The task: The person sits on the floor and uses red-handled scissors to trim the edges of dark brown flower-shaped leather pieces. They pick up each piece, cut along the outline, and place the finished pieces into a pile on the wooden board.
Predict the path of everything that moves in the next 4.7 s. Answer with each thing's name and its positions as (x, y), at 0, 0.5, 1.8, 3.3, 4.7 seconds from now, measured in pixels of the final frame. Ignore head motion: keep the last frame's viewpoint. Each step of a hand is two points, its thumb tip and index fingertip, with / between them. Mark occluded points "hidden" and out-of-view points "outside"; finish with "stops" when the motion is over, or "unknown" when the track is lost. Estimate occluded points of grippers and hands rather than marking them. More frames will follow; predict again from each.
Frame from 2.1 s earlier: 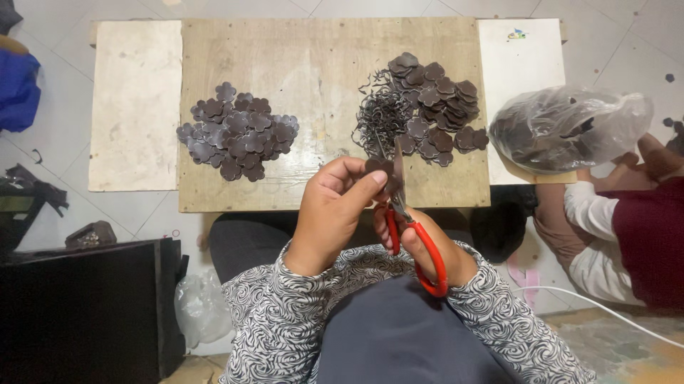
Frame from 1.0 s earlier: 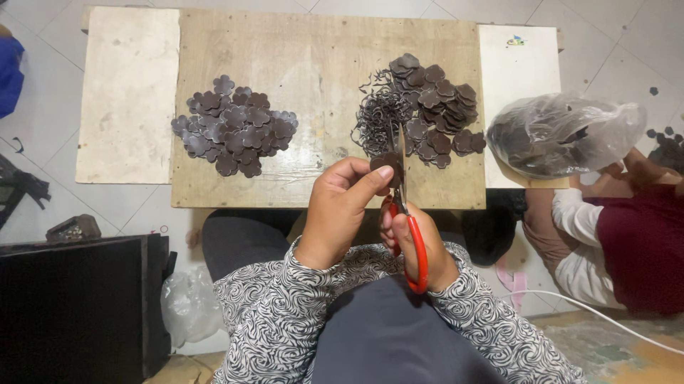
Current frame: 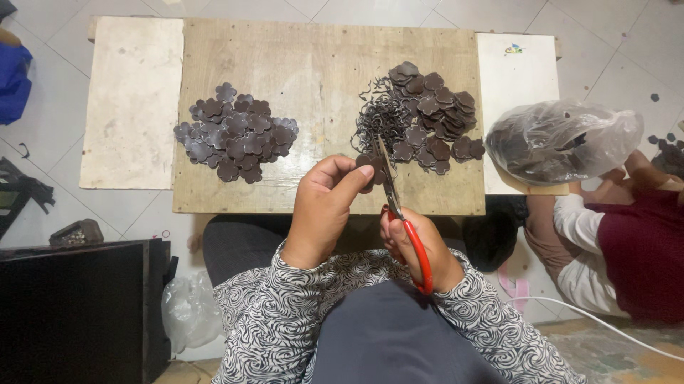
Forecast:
red-handled scissors: (397, 211) outside outside outside outside
dark brown leather flower: (371, 171) outside outside outside outside
left hand: (371, 168)/(372, 170) outside outside outside outside
right hand: (401, 216)/(395, 233) outside outside outside outside

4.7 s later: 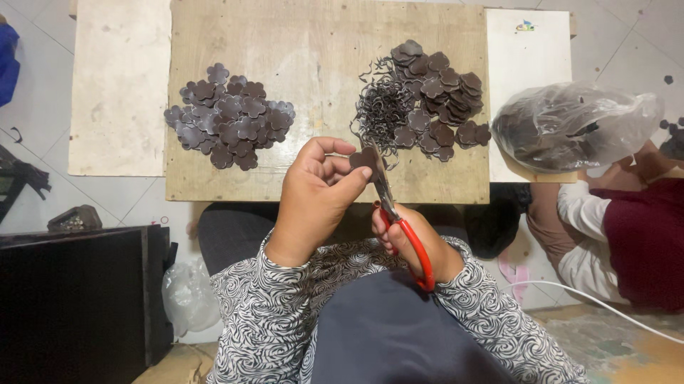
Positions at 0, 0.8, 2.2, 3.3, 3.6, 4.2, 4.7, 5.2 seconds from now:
red-handled scissors: (390, 211) (366, 250) (346, 349) (324, 357) (324, 363) (328, 358) (323, 350) (322, 324)
dark brown leather flower: (364, 163) (344, 215) (324, 321) (301, 336) (300, 340) (297, 333) (285, 328) (265, 298)
left hand: (369, 174)/(355, 153) (342, 215)/(338, 210) (322, 321)/(322, 315) (297, 336)/(296, 334) (295, 340)/(295, 337) (291, 331)/(294, 328) (279, 328)/(282, 319) (268, 299)/(272, 285)
right hand: (394, 230)/(384, 236) (374, 277)/(353, 271) (350, 380)/(330, 357) (319, 376)/(319, 371) (320, 383)/(321, 377) (322, 378)/(326, 375) (318, 366)/(320, 370) (326, 329)/(319, 337)

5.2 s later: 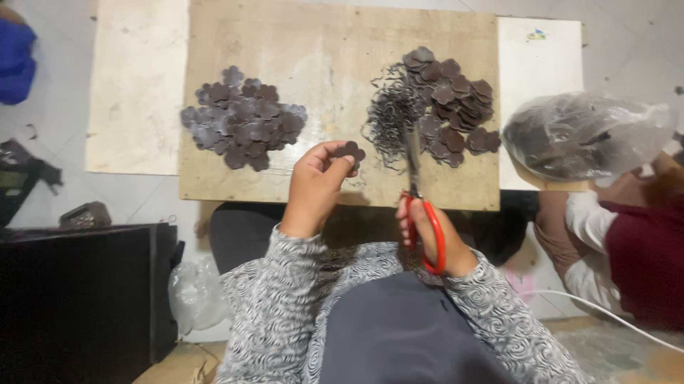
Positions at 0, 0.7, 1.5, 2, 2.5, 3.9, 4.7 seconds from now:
red-handled scissors: (416, 195) (524, 190) (553, 127) (601, 168) (601, 156) (646, 136) (634, 152)
dark brown leather flower: hidden hidden (433, 138) (433, 138) (441, 144) (447, 133) (430, 144)
pile of thin leather trimmings: (392, 114) (392, 114) (467, 41) (497, 101) (478, 89) (499, 79) (452, 95)
left hand: (355, 153)/(358, 141) (397, 201)/(333, 144) (488, 128)/(452, 60) (514, 158)/(503, 134) (516, 148)/(522, 115) (583, 118)/(581, 101) (546, 127)/(539, 119)
right hand: (425, 197)/(408, 216) (516, 193)/(495, 215) (522, 120)/(518, 134) (568, 162)/(562, 174) (564, 157)/(558, 169) (620, 144)/(614, 156) (606, 155)/(598, 171)

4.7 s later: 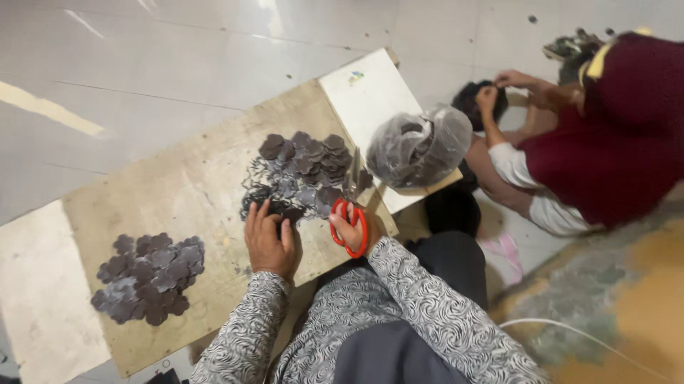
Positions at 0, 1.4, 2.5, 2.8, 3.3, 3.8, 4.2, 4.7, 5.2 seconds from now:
red-handled scissors: (351, 204) (314, 261) (296, 275) (311, 276) (335, 256) (317, 264) (303, 257) (282, 279) (243, 337)
dark brown leather flower: (292, 215) (271, 237) (262, 230) (260, 233) (274, 225) (275, 227) (276, 226) (269, 211) (276, 224)
pile of thin leather trimmings: (260, 198) (236, 240) (241, 227) stops
left hand: (286, 223)/(280, 219) (244, 286)/(239, 281) (222, 288)/(220, 282) (234, 284)/(230, 279) (263, 267)/(259, 264) (254, 272)/(251, 268) (251, 266)/(248, 262) (224, 266)/(225, 257) (197, 306)/(197, 296)
right hand: (332, 217)/(340, 225) (292, 279)/(302, 282) (279, 293)/(288, 291) (292, 293)/(303, 289) (315, 274)/(325, 274) (299, 280)/(309, 278) (291, 273)/(302, 272) (268, 296)/(271, 297) (228, 371)/(234, 344)

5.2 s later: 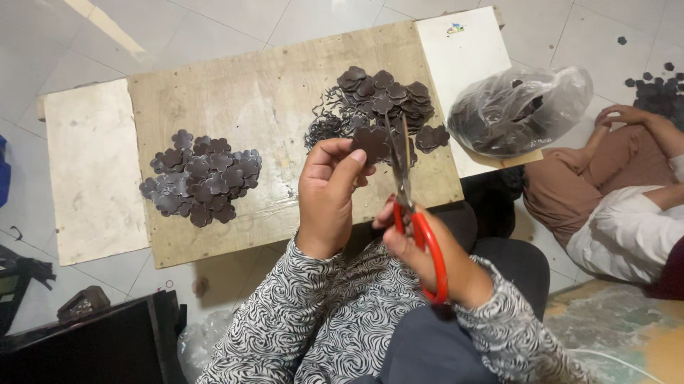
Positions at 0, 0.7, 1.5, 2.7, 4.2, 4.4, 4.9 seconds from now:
red-handled scissors: (407, 205) (428, 227) (430, 236) (423, 244) (410, 269) stops
dark brown leather flower: (371, 144) (415, 167) (412, 180) (403, 189) (386, 222) stops
left hand: (359, 155)/(356, 147) (407, 182)/(396, 178) (413, 194)/(401, 193) (402, 204)/(390, 199) (391, 230)/(387, 231) stops
right hand: (389, 236)/(382, 217) (429, 256)/(399, 228) (445, 268)/(400, 242) (431, 274)/(398, 261) (425, 317)/(379, 277) (421, 316)/(381, 280) (415, 313)/(384, 282)

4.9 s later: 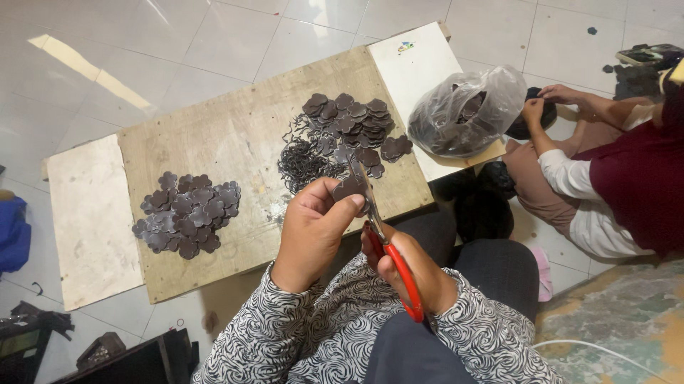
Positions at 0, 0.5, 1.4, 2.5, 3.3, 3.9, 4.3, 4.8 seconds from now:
red-handled scissors: (379, 233) (372, 232) (361, 232) (352, 244) (365, 245) (368, 244) stops
dark brown leather flower: (351, 193) (345, 198) (336, 199) (322, 212) (337, 213) (348, 214) (352, 220) (352, 220)
left hand: (357, 199)/(357, 197) (349, 199)/(349, 195) (341, 202)/(338, 199) (325, 216)/(325, 212) (342, 218)/(339, 215) (348, 216)/(346, 216) (351, 223)/(347, 226) (353, 224)/(350, 224)
right hand: (382, 262)/(363, 251) (383, 261)/(352, 253) (365, 261)/(345, 248) (358, 277)/(343, 265) (374, 279)/(359, 269) (385, 275)/(350, 262) (372, 278)/(348, 263) (367, 277)/(356, 270)

